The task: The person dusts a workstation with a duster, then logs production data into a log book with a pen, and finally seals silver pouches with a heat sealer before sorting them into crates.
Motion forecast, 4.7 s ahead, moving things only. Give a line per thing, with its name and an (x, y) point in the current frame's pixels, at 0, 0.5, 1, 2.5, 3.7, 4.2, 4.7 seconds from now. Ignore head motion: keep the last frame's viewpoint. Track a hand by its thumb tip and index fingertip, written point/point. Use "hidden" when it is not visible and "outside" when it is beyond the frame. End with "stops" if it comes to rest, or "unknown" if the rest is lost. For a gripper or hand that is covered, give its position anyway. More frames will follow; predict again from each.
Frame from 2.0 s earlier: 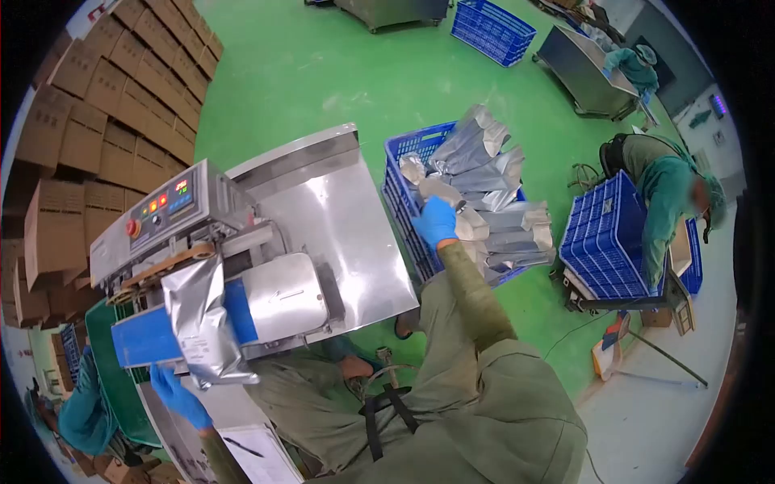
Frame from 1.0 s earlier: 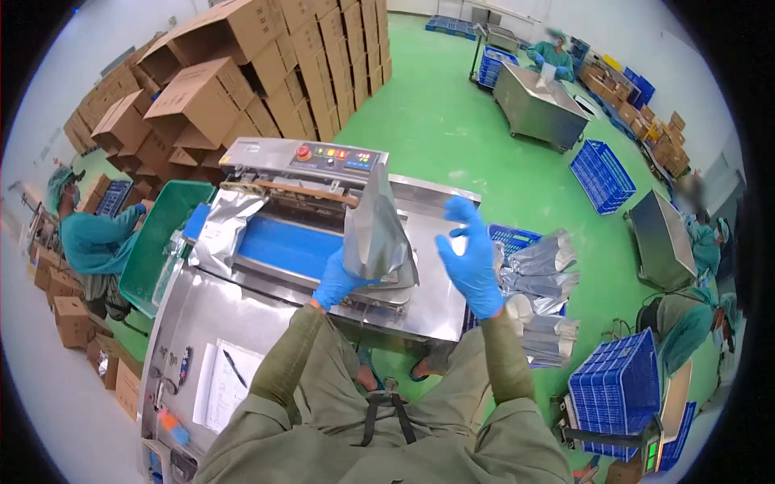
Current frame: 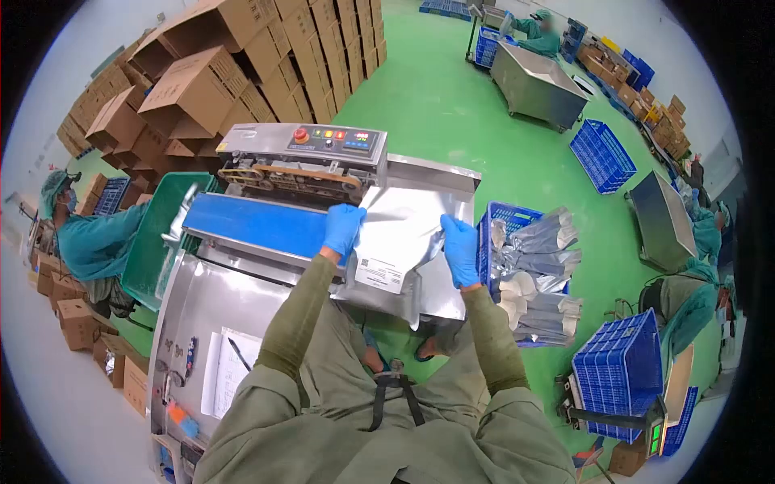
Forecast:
silver foil pouch: (395, 248) (356, 243) (297, 231) (190, 208) (190, 208) hidden hidden
silver foil pouch: hidden hidden (519, 281) (399, 243) (347, 232) (320, 216) (277, 216)
silver foil pouch: hidden hidden hidden hidden hidden (527, 295) (595, 235)
left hand: (363, 212)/(360, 222) (329, 205)/(325, 210) (273, 247)/(272, 243) (345, 220)/(343, 214) (309, 201)/(309, 205) (292, 264)/(289, 257) (479, 279)/(473, 247)
right hand: (447, 221)/(440, 228) (397, 211)/(396, 212) (499, 283)/(504, 286) (450, 234)/(456, 227) (391, 202)/(389, 207) (498, 305)/(500, 307) (522, 232)/(527, 236)

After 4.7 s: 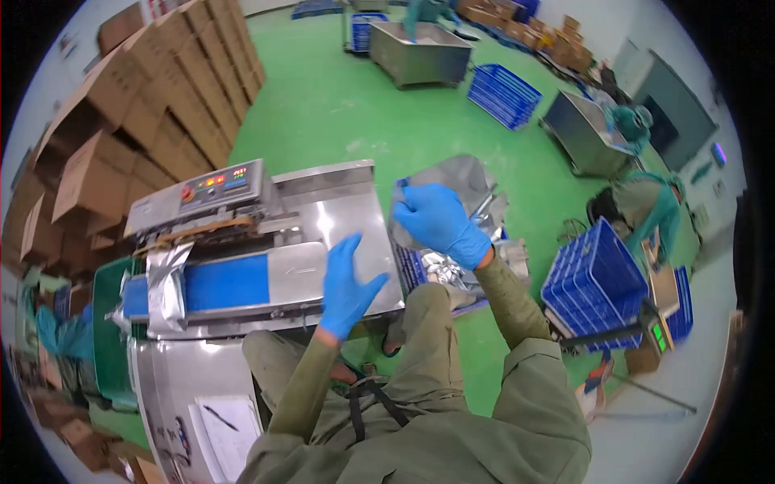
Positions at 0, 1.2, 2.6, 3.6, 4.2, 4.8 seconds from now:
silver foil pouch: (454, 188) (241, 278) (217, 283) (105, 308) stops
silver foil pouch: hidden hidden (453, 296) (291, 248) (301, 266) (298, 273)
left hand: (378, 271)/(358, 243) (231, 269)/(226, 257) (194, 330)/(191, 328) (283, 275)/(278, 260) (237, 270)/(236, 258) (247, 249)/(249, 256)
right hand: (399, 209)/(409, 211) (314, 234)/(312, 226) (449, 308)/(453, 304) (293, 227)/(295, 211) (332, 236)/(329, 229) (310, 225)/(310, 233)

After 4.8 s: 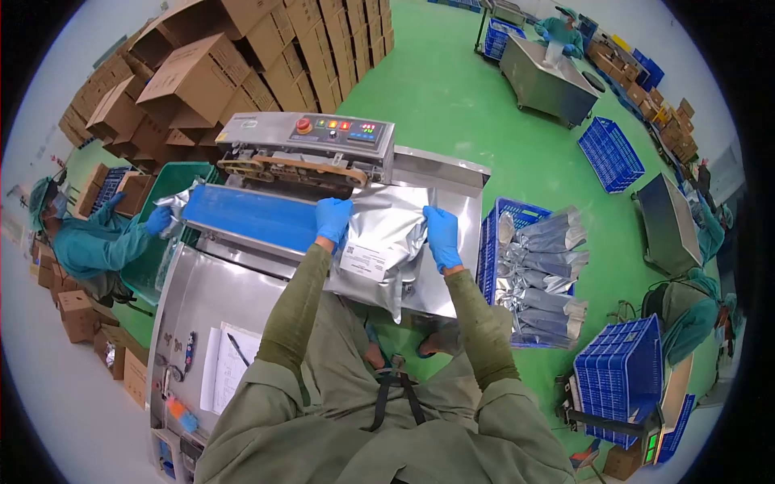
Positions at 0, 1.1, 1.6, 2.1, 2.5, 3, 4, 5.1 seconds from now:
silver foil pouch: (381, 246) (215, 213) (215, 213) (215, 213) (215, 213) hidden hidden hidden
silver foil pouch: hidden hidden (464, 190) (412, 220) (414, 230) (376, 245) (210, 217) (210, 217)
silver foil pouch: hidden hidden hidden (561, 248) (561, 248) (561, 248) (576, 217) (401, 241)

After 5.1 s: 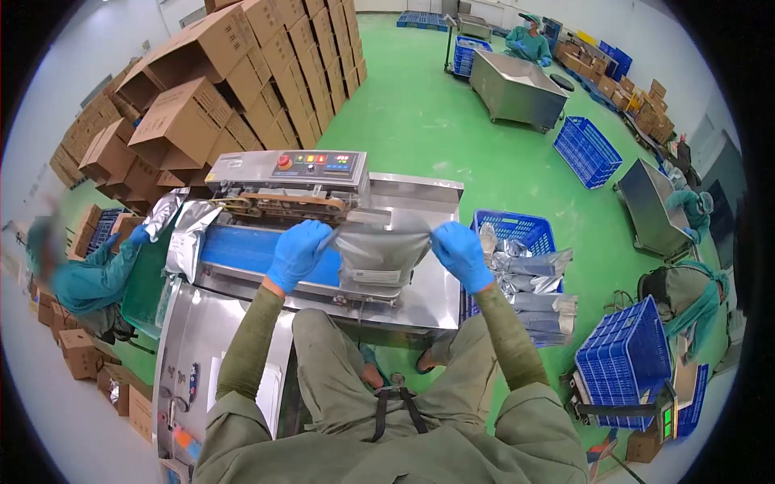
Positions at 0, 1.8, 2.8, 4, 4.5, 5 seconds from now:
silver foil pouch: (379, 258) (213, 252) (213, 252) hidden hidden hidden
silver foil pouch: (539, 265) (548, 257) (381, 233) (324, 271) (215, 254) (215, 254)
silver foil pouch: hidden hidden (551, 273) (551, 273) (554, 272) (560, 231)
left hand: (326, 245)/(331, 227) (276, 298)/(270, 293) (355, 255)/(352, 239) (306, 228)/(303, 232) (255, 285)/(252, 284) (377, 296)/(370, 281)
right hand: (430, 243)/(438, 240) (547, 245)/(548, 249) (418, 237)/(421, 232) (374, 218)/(373, 231) (554, 273)/(562, 277) (545, 238)/(541, 250)

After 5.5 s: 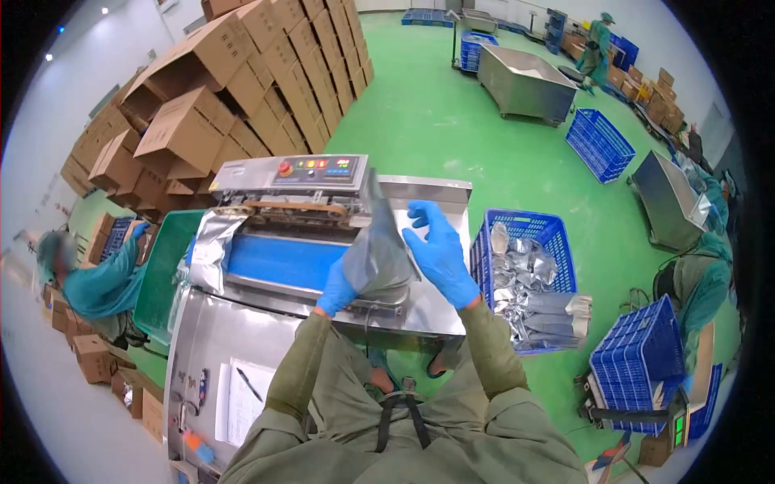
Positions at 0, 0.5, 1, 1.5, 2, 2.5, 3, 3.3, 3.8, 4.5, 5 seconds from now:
silver foil pouch: (377, 248) (381, 251) (387, 257) (366, 269) (302, 265) (226, 253) (226, 253) (226, 253) (226, 253) (226, 253) hidden
silver foil pouch: (557, 305) (557, 305) (557, 305) (557, 305) (557, 305) (559, 310) (464, 231) (342, 238) (356, 238) (370, 274) (344, 264)
left hand: (372, 266)/(369, 242) (334, 244)/(342, 229) (352, 231)/(352, 240) (332, 235)/(332, 243) (277, 230)/(278, 238) (270, 269)/(261, 266) (439, 281)/(416, 237) (368, 278)/(354, 246) (318, 249)/(320, 233) (343, 237)/(344, 248) (301, 228)/(304, 232)
right hand: (404, 226)/(405, 224) (429, 249)/(434, 244) (427, 228)/(424, 236) (404, 230)/(400, 243) (351, 234)/(353, 235) (558, 310)/(566, 310) (415, 286)/(423, 277) (405, 259)/(422, 220) (405, 240)/(410, 232) (413, 240)/(414, 254) (369, 230)/(368, 239)

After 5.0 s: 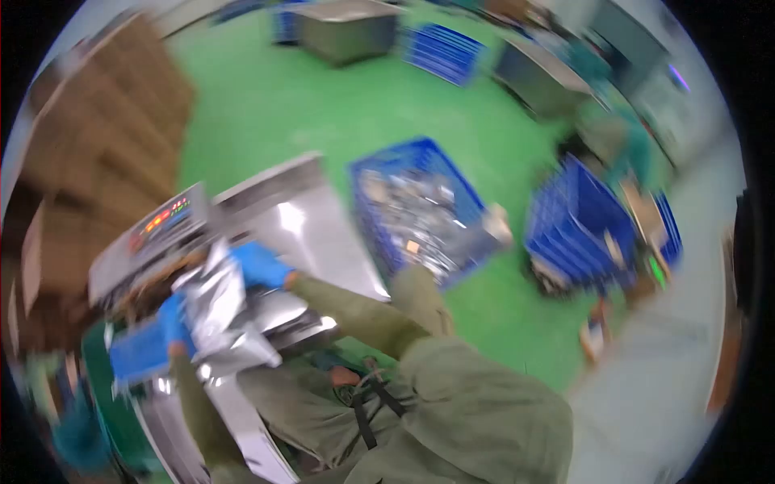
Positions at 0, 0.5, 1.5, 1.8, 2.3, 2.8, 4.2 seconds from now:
silver foil pouch: (226, 312) (191, 325) (82, 410) (82, 410) (82, 410) hidden hidden
silver foil pouch: (481, 236) (476, 229) (216, 282) (227, 317) (258, 303) (231, 311) (107, 377)
silver foil pouch: hidden hidden (466, 268) (466, 268) (466, 268) (466, 268) (220, 267)
left hand: (179, 291)/(185, 292) (164, 383)/(156, 377) (227, 322)/(203, 297) (184, 328)/(179, 315) (217, 278)/(222, 289) (189, 285)/(193, 293) (257, 306)/(232, 285)
right hand: (232, 262)/(237, 270) (480, 238)/(485, 238) (256, 264)/(250, 253) (281, 259)/(279, 253) (287, 238)/(290, 243) (241, 249)/(245, 261) (248, 272)/(247, 234)

